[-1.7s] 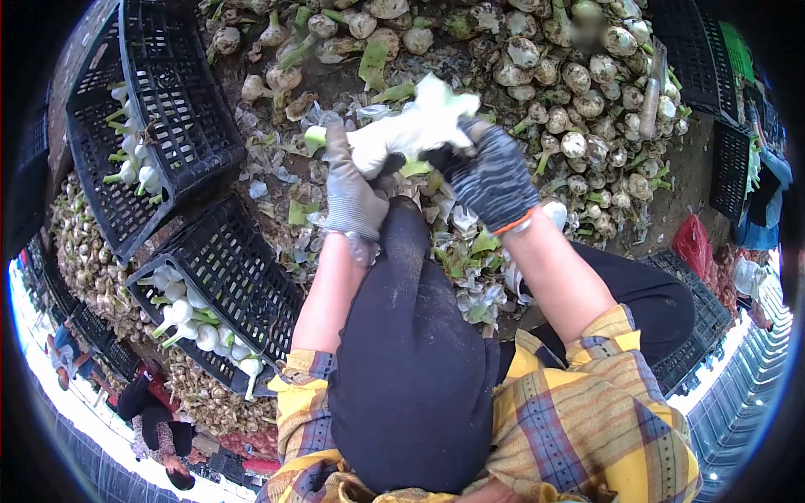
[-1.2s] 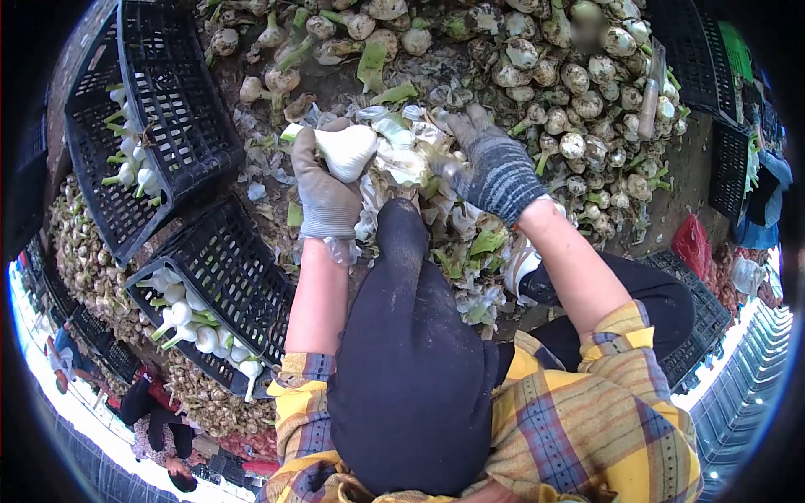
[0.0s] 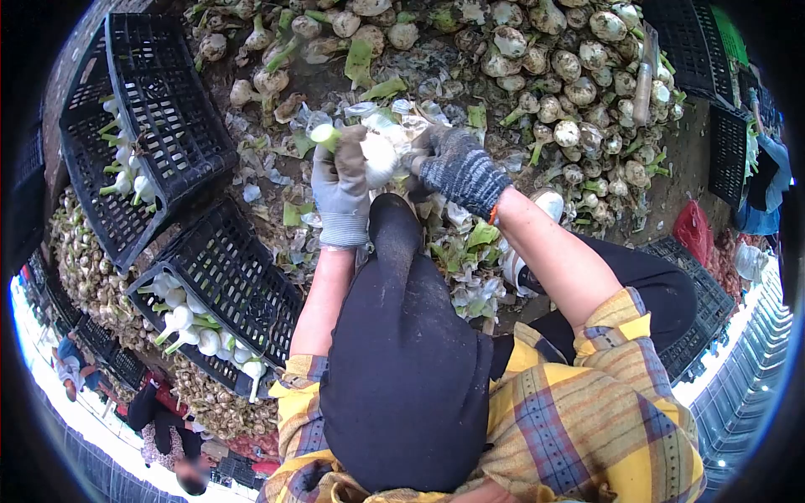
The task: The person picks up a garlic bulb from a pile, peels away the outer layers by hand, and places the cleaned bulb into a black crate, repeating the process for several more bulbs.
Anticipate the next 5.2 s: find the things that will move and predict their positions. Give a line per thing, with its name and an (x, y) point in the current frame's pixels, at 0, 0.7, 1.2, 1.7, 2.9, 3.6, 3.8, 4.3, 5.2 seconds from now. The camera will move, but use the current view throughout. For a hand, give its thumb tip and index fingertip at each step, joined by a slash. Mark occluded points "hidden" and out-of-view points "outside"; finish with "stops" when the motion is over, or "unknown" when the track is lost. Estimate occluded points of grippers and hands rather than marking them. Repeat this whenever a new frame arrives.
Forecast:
large white garlic bulb with short stem: (376, 153) (380, 156) (371, 162) (360, 159) hidden hidden hidden hidden hidden
small garlic bulb with green stem: (509, 41) (509, 41) (509, 41) (509, 41) (553, 49) (415, 104) (401, 122) (408, 131) (397, 130)
left hand: (353, 141)/(359, 131) (356, 134)/(365, 126) (338, 140)/(367, 136) (333, 134)/(356, 129) (208, 342)/(191, 335) (385, 93)/(400, 84) (373, 105)/(390, 98) (389, 113)/(391, 102) (397, 116)/(400, 111)
right hand: (408, 161)/(417, 152) (403, 154)/(397, 163) (414, 136)/(406, 141) (430, 126)/(422, 126) (517, 60)/(534, 42) (425, 126)/(432, 100) (426, 111)/(424, 120) (416, 125)/(415, 133) (428, 121)/(427, 116)

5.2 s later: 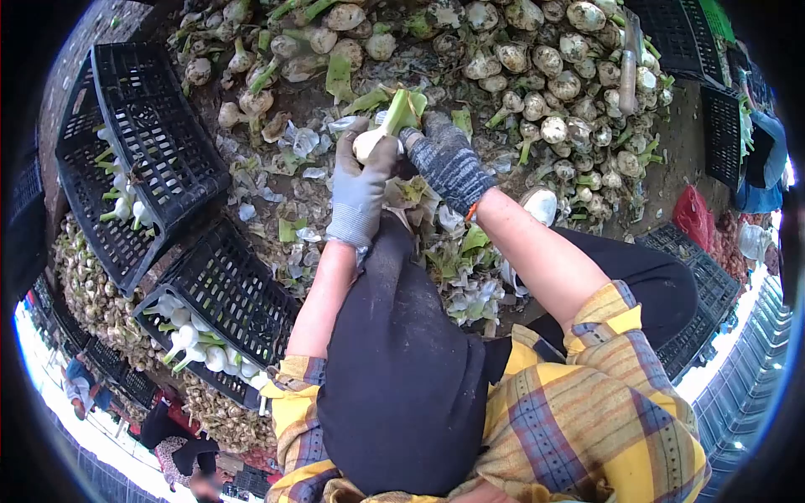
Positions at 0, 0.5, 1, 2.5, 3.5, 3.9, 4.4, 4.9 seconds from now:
small garlic bulb with green stem: (374, 145) (376, 141) (344, 155) (360, 177) (356, 168) (353, 163) (337, 170) (221, 280)
left hand: (373, 131)/(378, 124) (364, 141)/(372, 132) (323, 135)/(344, 135) (337, 136)/(359, 126) (343, 142)/(353, 130) (323, 142)/(336, 133) (320, 141)/(333, 127) (209, 260)/(212, 240)
right hand: (407, 132)/(407, 127) (410, 135)/(402, 136) (428, 140)/(428, 126) (371, 163)/(360, 162) (376, 163)/(367, 162) (381, 159)/(375, 163) (364, 152)/(353, 159) (410, 158)/(401, 151)

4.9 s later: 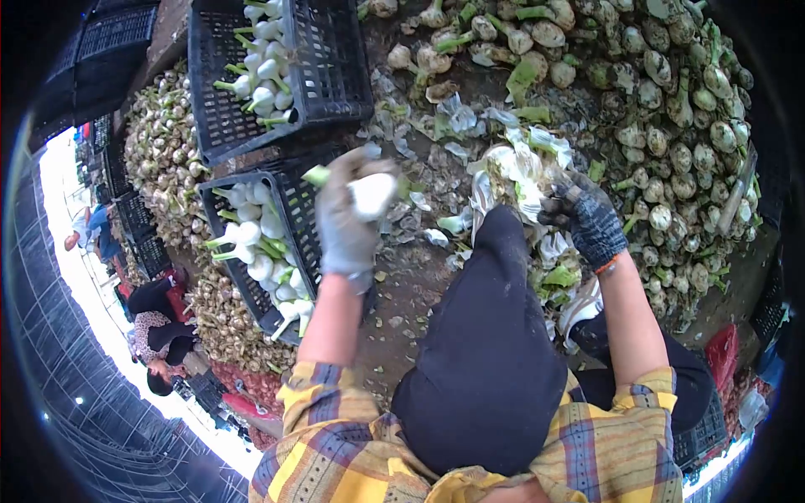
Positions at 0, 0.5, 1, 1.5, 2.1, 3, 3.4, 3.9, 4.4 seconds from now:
small garlic bulb with green stem: (370, 195) (233, 108) hidden hidden hidden hidden hidden hidden hidden
garlic bulb with long green stem: hidden hidden (662, 68) (595, 120) (601, 181) (630, 411) (591, 407) (550, 390) (568, 382)
left hand: (356, 171)/(365, 155) (211, 171)/(239, 137) (512, 101)/(524, 97) (561, 117)/(563, 110) (620, 192)/(608, 143) (623, 434)/(650, 385) (599, 430)/(607, 404) (556, 409)/(552, 372) (578, 417)/(587, 389)
right hand: (568, 183)/(557, 173) (594, 165)/(589, 164) (655, 80)/(677, 60) (594, 144)/(615, 122) (624, 183)/(596, 195) (644, 415)/(636, 394) (616, 401)/(624, 373) (641, 347)/(638, 329) (616, 358)/(616, 331)

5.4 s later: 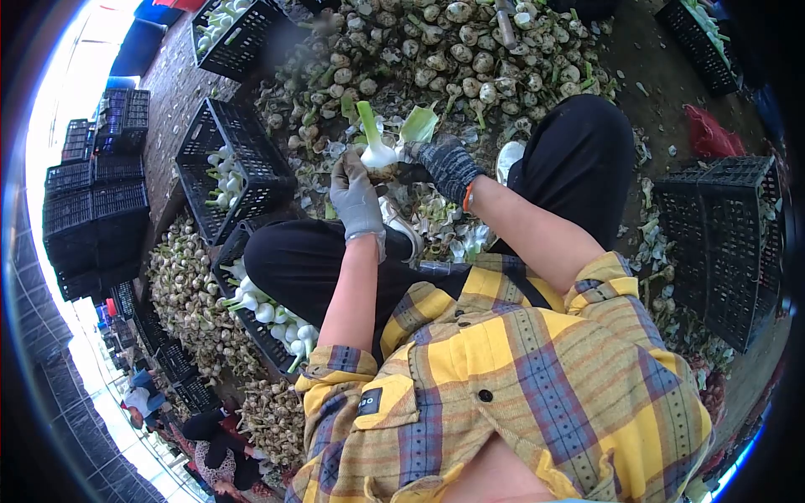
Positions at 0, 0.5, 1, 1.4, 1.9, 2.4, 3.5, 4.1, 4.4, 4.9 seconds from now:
garlic bulb with long green stem: (379, 160) (362, 159) (379, 175) (380, 174) (373, 170) (385, 179) stops
left hand: (351, 153)/(357, 149) (339, 147)/(354, 146) (346, 156)/(372, 154) (353, 155)/(374, 154) (347, 149)/(365, 143) (361, 156)/(381, 147) (370, 152)/(376, 149) (374, 154)/(372, 149) (363, 149)/(364, 141) (363, 152)/(371, 145)
right hand: (407, 145)/(403, 146) (408, 142)/(401, 138) (381, 161)/(377, 162) (396, 167)/(389, 163) (409, 141)/(409, 146) (395, 166)/(391, 173) (394, 165)/(390, 172) (399, 170)/(399, 169) (407, 151)/(409, 151) (397, 162)/(393, 167)

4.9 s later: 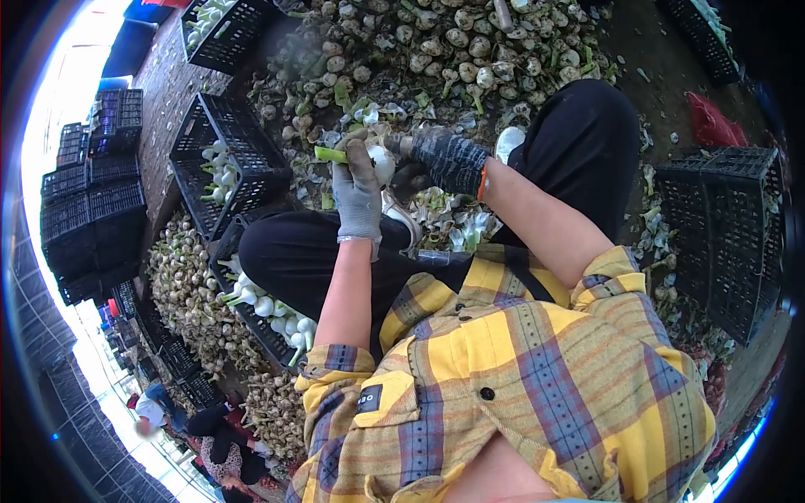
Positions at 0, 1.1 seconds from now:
garlic bulb with long green stem: (377, 163) (360, 162)
left hand: (355, 142)/(364, 134) (327, 146)/(351, 142)
right hand: (391, 151)/(387, 156) (407, 134)/(414, 130)

